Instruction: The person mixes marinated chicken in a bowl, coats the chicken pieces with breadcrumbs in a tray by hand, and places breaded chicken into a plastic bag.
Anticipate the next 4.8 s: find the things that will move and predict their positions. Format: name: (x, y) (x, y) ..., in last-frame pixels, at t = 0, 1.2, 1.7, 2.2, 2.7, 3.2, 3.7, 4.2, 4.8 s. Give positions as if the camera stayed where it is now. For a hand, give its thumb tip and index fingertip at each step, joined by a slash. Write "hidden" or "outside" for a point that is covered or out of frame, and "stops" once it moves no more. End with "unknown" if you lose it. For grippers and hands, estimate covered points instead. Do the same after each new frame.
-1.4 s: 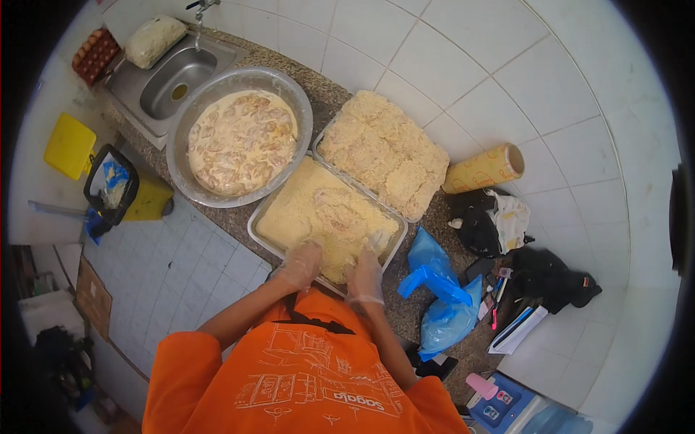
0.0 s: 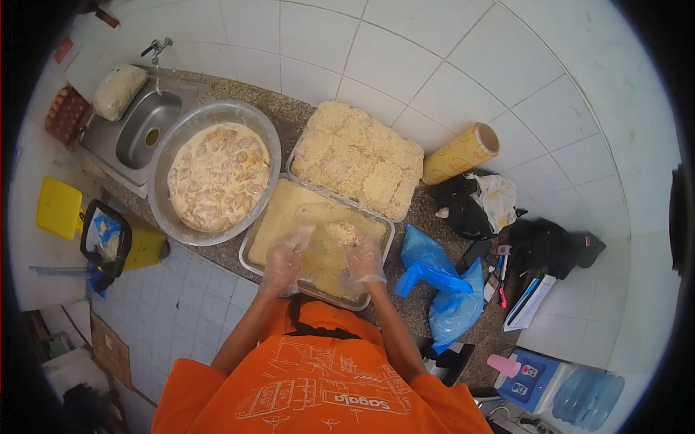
breaded chicken piece: (343, 233) (365, 160) hidden hidden hidden hidden hidden hidden hidden
breaded chicken piece: (307, 225) (299, 219) (302, 227) (310, 229) (312, 229) (310, 224) (313, 227) (325, 217) (332, 260)
left hand: (302, 249)/(306, 237) (304, 218)/(303, 208) (300, 245)/(294, 227) (313, 271)/(308, 257) (310, 240)/(307, 220) (319, 230)/(310, 205) (289, 233)/(292, 225) (314, 205)/(317, 202) (324, 271)/(326, 261)
right hand: (345, 247)/(352, 233) (339, 178)/(362, 160) (309, 222)/(318, 221) (326, 244)/(320, 222) (326, 233)/(328, 220) (333, 250)/(346, 244) (325, 233)/(334, 234) (336, 219)/(343, 217) (354, 249)/(357, 247)

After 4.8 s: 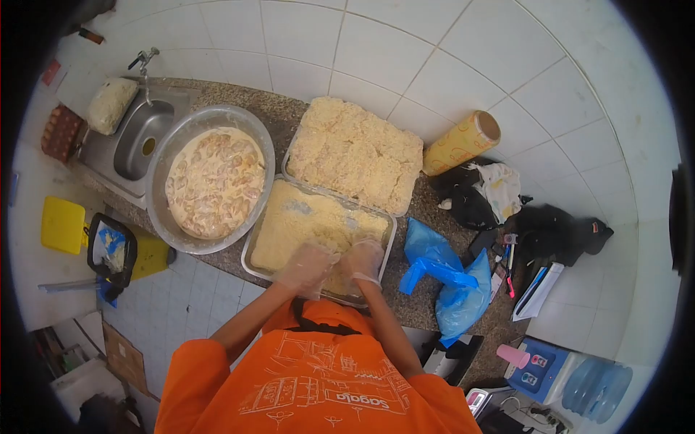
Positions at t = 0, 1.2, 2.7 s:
breaded chicken piece: (335, 258) (346, 142) hidden
left hand: (326, 272)/(328, 261) (321, 187)/(307, 167) (285, 263)/(279, 255)
right hand: (356, 246)/(359, 244) (330, 146)/(342, 124) (305, 249)/(304, 235)

